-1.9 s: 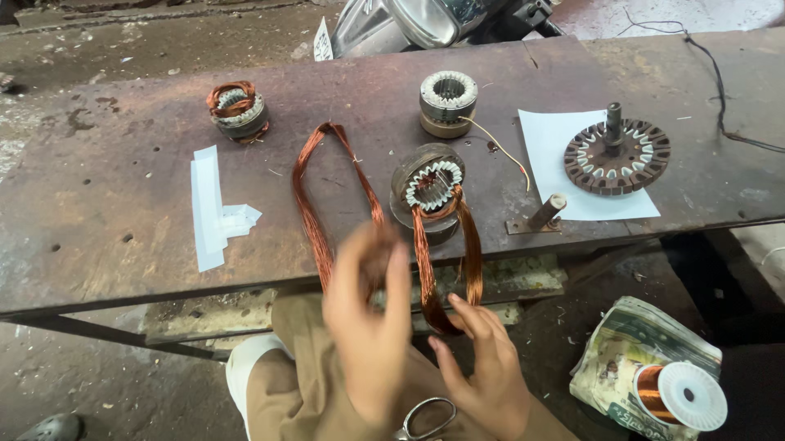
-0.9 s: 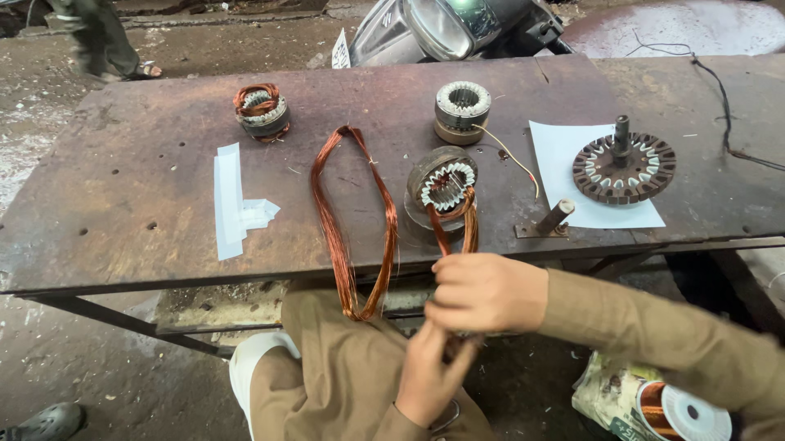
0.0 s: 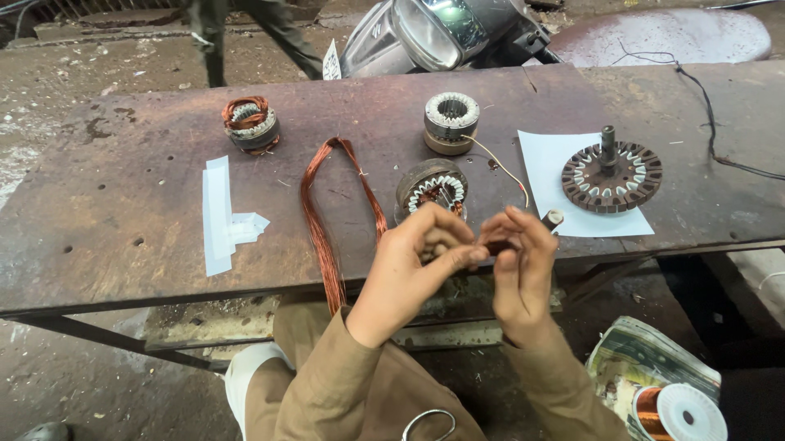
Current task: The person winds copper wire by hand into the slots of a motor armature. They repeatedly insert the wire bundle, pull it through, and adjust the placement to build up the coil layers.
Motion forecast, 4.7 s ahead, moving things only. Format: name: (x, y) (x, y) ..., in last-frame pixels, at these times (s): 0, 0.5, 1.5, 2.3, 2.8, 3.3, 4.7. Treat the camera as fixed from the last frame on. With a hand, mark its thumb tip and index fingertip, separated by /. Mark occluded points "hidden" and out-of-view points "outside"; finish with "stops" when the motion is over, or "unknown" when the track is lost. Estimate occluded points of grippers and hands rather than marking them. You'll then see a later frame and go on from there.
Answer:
copper wire coil bundle: (472, 241) (461, 241) (467, 232) (464, 218) (453, 215) (450, 220) (453, 206)
left hand: (474, 250)/(469, 236) (461, 295)/(469, 275) (458, 240)/(453, 220) (434, 157)/(431, 153) (424, 181)/(433, 180) (431, 197)/(438, 194) (422, 185)/(430, 170)
right hand: (506, 254)/(510, 222) (485, 284)/(490, 273) (487, 242)/(474, 239) (499, 190)/(496, 194) (464, 189)/(483, 203) (457, 196)/(471, 198) (470, 208)/(467, 192)

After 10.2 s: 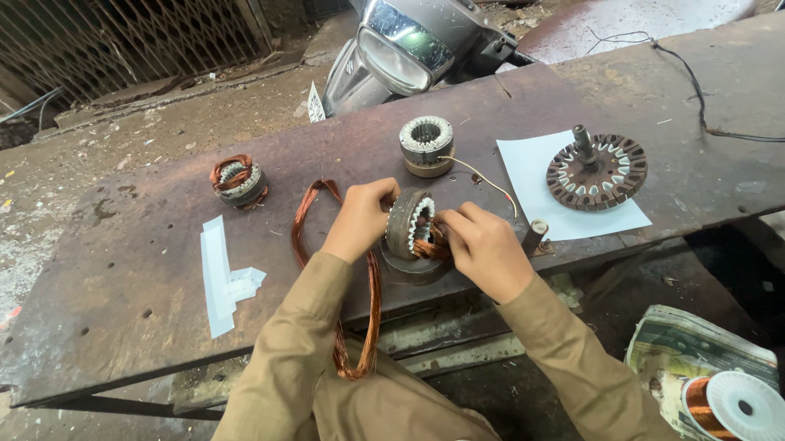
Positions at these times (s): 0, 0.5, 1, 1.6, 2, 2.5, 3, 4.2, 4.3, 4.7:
steel stator core with white slot liners: (410, 224) (412, 224) (419, 229) (412, 222) (413, 231) (406, 228) (390, 240) stops
copper wire coil bundle: (432, 243) (436, 240) (439, 249) (431, 242) (432, 250) (431, 249) (419, 256) stops
small white insulation paper piece: hidden hidden hidden hidden hidden hidden hidden (397, 405) (405, 408) (418, 417)
left hand: (403, 209)/(393, 201) (387, 209)/(387, 199) (408, 214)/(402, 203) (397, 210)/(399, 198) (400, 213)/(398, 206) (398, 209)/(396, 198) (283, 284)/(259, 270) (367, 427)/(370, 417) (372, 433)/(376, 420) outside/(396, 425)
right hand: (452, 228)/(440, 216) (445, 223)/(442, 211) (452, 234)/(455, 225) (447, 228)/(441, 216) (440, 226)/(453, 224) (443, 224)/(457, 226) (462, 218)/(465, 229) (422, 400)/(406, 386) (430, 409)/(416, 390) (435, 421)/(428, 407)

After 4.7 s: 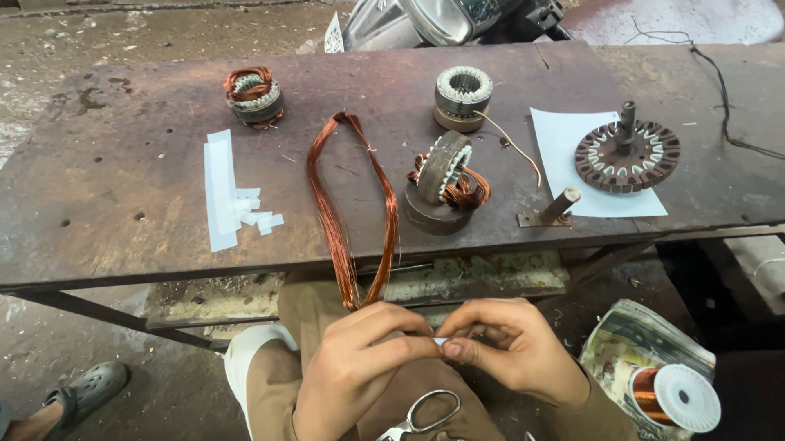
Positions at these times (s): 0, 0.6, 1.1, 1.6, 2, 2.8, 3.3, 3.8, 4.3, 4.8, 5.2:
copper wire coil bundle: (466, 191) (466, 191) (466, 191) (466, 191) (466, 191) (466, 191) (457, 200) (465, 180) (477, 184) stops
small white insulation paper piece: (439, 342) (471, 172) (468, 167) (469, 173) (465, 167) (469, 159) hidden hidden hidden hidden hidden
left hand: (419, 358)/(429, 340) (415, 321)/(406, 291) (451, 127)/(433, 100) (466, 108)/(468, 132) (464, 108)/(473, 132) (464, 119)/(472, 136) (416, 172)/(405, 145) (398, 171)/(429, 150) (412, 183)/(434, 170) (416, 191)/(441, 174) (416, 180)/(436, 175)
right hand: (448, 351)/(440, 339) (478, 184)/(484, 177) (475, 180)/(484, 180) (478, 182)/(479, 167) (477, 175)/(478, 163) (469, 177)/(482, 136) (468, 163)/(443, 115) (476, 172)/(484, 137) (441, 222)/(451, 195) (445, 213)/(456, 185) (444, 210)/(450, 196)

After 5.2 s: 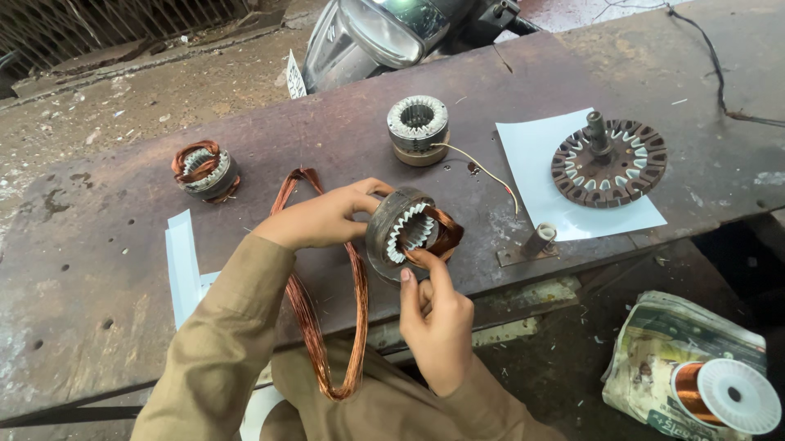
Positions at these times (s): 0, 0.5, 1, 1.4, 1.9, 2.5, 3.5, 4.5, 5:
left hand: (377, 237)/(398, 227) (374, 226)/(390, 211) (376, 233)/(403, 217) (368, 221)/(394, 208) (366, 221)/(395, 213) (379, 238)/(394, 224) (385, 233)/(403, 211) (378, 241)/(404, 221) (390, 235)/(400, 221)
right hand: (406, 274)/(411, 255) (413, 260)/(419, 260) (412, 263)/(423, 252) (415, 268)/(424, 247) (407, 270)/(407, 242) (419, 264)/(420, 252) (409, 274)/(418, 254) (410, 260)/(407, 256) (413, 264)/(419, 259)

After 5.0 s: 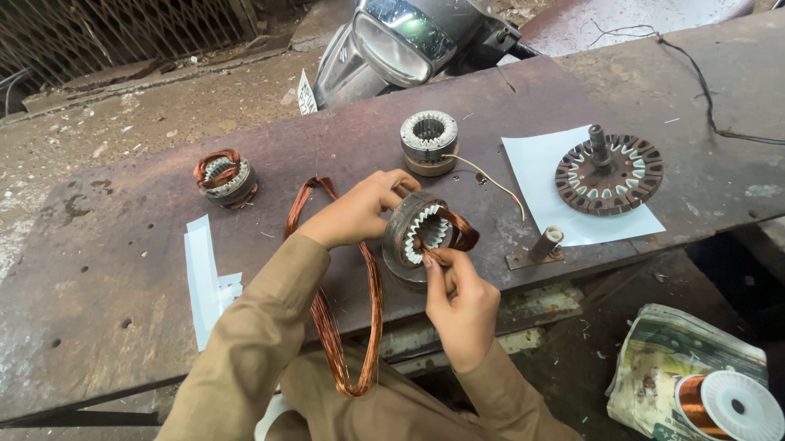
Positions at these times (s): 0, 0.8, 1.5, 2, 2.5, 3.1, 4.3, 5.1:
copper wire coil bundle: (454, 238) (450, 248) (439, 232) (447, 237) (450, 237) (453, 232) (458, 241) (450, 231)
left hand: (406, 234)/(416, 222) (381, 226)/(401, 214) (394, 234)/(409, 216) (406, 241)/(423, 224) (396, 230)/(406, 219) (400, 227)/(396, 219) (404, 239)/(415, 229) (388, 221)/(390, 215)
right hand: (430, 260)/(435, 255) (437, 210)/(415, 188) (446, 238)/(446, 217) (431, 274)/(431, 247) (438, 259)/(441, 243) (438, 247)/(443, 237) stops

